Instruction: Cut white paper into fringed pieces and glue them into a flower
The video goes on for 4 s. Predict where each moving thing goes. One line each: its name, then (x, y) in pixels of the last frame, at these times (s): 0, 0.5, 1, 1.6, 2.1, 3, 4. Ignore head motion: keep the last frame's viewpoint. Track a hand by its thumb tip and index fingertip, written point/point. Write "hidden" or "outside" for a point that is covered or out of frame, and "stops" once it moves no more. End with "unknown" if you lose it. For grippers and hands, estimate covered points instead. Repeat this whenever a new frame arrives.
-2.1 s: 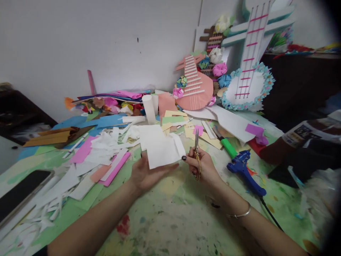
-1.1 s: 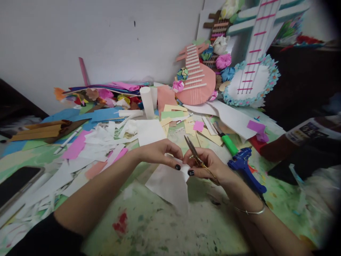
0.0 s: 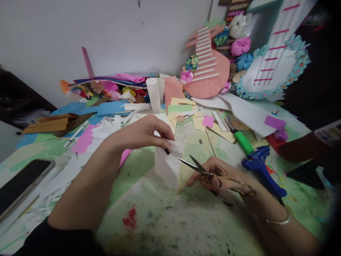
white paper sheet: (168, 164) (171, 167) (171, 169) (176, 173) (184, 176) (181, 177) (181, 170)
gold-handled scissors: (211, 176) (211, 175) (216, 177) (217, 177) (216, 178) (213, 176) (216, 170)
left hand: (172, 150)/(173, 149) (178, 153)/(177, 155) (180, 157)/(180, 158) (185, 163)/(185, 163) (189, 170)/(191, 170) (183, 167)/(186, 171) (175, 162)/(177, 155)
right hand: (214, 184)/(190, 187) (212, 180)/(207, 195) (216, 179)/(194, 189) (218, 178)/(200, 193) (217, 184)/(198, 190) (207, 184)/(201, 190) (211, 179)/(204, 184)

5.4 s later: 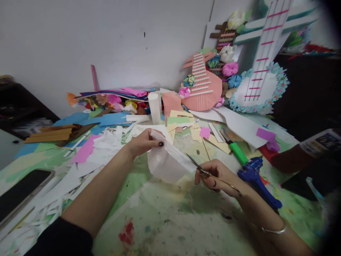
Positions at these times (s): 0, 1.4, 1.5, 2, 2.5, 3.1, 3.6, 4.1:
white paper sheet: (168, 162) (177, 167) (177, 168) (178, 169) (180, 179) (184, 183) (183, 183) (182, 180)
gold-handled scissors: (210, 175) (215, 183) (216, 183) (214, 181) (209, 185) stops
left hand: (163, 144)/(164, 144) (168, 158)/(171, 156) (169, 159)/(172, 157) (167, 166)/(181, 141) (183, 173)/(185, 173) (183, 175)/(185, 178) (184, 174)/(183, 178) (181, 178)/(182, 171)
right hand: (205, 183)/(197, 186) (215, 195)/(185, 157) (216, 195)/(184, 161) (209, 192)/(190, 183) (205, 199)/(183, 179) (204, 201)/(186, 184) (198, 201)/(188, 186) (199, 202)/(189, 185)

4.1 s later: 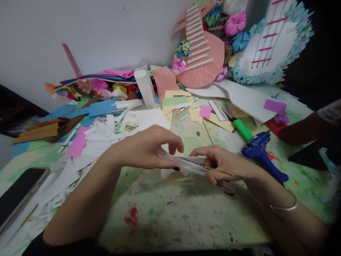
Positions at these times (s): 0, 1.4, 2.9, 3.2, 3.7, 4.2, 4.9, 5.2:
white paper sheet: (180, 166) (167, 152) (168, 155) (166, 162) (173, 158) (171, 153) (179, 154) (182, 155)
gold-handled scissors: (209, 169) (212, 164) (214, 165) (215, 165) (218, 165) (219, 164) (224, 165) (225, 167)
left hand: (178, 164)/(179, 156) (169, 148)/(174, 143) (178, 131)/(174, 139) (179, 134)/(176, 141) (177, 152)/(179, 146) (177, 141)/(177, 139) (183, 150)/(188, 151) (182, 147)/(190, 150)
right hand: (200, 187)/(189, 169) (211, 180)/(182, 151) (211, 180)/(185, 152) (228, 178)/(184, 150) (230, 174)/(183, 152) (229, 171)/(184, 148) (233, 178)/(182, 146) (237, 178)/(183, 146)

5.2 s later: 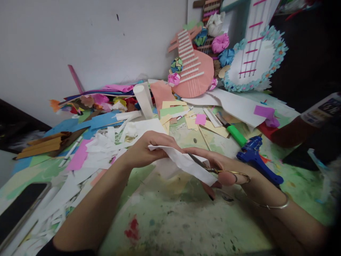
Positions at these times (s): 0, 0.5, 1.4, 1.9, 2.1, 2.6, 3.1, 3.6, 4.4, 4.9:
white paper sheet: (177, 162) (176, 164) (179, 168) (178, 167) (178, 167) (184, 163) (178, 157) (166, 140) (193, 144) (188, 166)
gold-handled scissors: (216, 171) (217, 172) (213, 170) (217, 168) (219, 170) (221, 167) (211, 166) (210, 151) (212, 147) (211, 147)
left hand: (177, 155)/(185, 157) (176, 155)/(184, 158) (177, 176)/(189, 158) (183, 159)/(185, 158) (180, 164)/(182, 162) (180, 165)/(181, 160) (179, 150)/(181, 148) (163, 130)/(160, 124) (193, 156)/(195, 142) (180, 148)/(182, 124)
right hand: (225, 181)/(179, 154) (226, 180)/(179, 154) (220, 180)/(181, 148) (221, 184)/(182, 145) (220, 189)/(182, 147) (225, 185)/(185, 150) (198, 181)/(184, 151) (208, 150)/(193, 134) (196, 149)/(200, 143) (198, 160)/(195, 147)

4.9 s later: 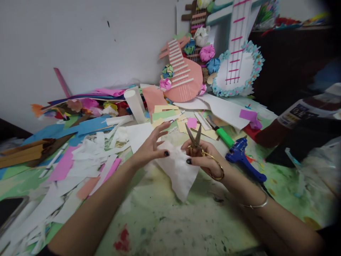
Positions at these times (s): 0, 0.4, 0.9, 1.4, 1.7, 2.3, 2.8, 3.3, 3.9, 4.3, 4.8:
white paper sheet: (178, 169) (172, 173) (143, 154) (145, 153) (148, 155) (153, 160) (158, 166) (164, 167) (173, 175) stops
gold-handled scissors: (199, 150) (194, 160) (195, 157) (198, 167) (200, 166) (199, 166) (197, 170) (199, 172) stops
left hand: (171, 152)/(173, 128) (171, 167)/(177, 153) (146, 142)/(145, 141) (145, 139)/(144, 137) (149, 143)/(149, 141) (157, 153)/(157, 150) (166, 163)/(177, 141) (170, 166)/(175, 164) (170, 171)/(175, 174) stops
right hand: (188, 163)/(185, 150) (183, 173)/(179, 161) (199, 162)/(178, 158) (194, 176)/(175, 165) (200, 172)/(176, 165) (205, 171)/(177, 166) (203, 179)/(176, 172) (208, 181)/(177, 177) (207, 186)/(183, 184) (200, 188)/(186, 184) (198, 187)/(184, 183)

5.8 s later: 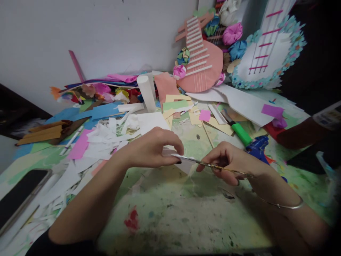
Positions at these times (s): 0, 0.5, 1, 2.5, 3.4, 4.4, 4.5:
white paper sheet: (182, 164) (177, 158) (168, 159) (163, 162) (165, 168) stops
left hand: (179, 158)/(184, 157) (168, 164)/(181, 145) (173, 168)/(183, 153) (174, 150)/(183, 153) (181, 157)/(188, 164) stops
right hand: (209, 178)/(197, 174) (209, 177)/(194, 170) (204, 175)/(192, 170) (211, 177)/(193, 172) (215, 190)/(197, 180) (213, 190)/(201, 182) (214, 191)/(201, 183)

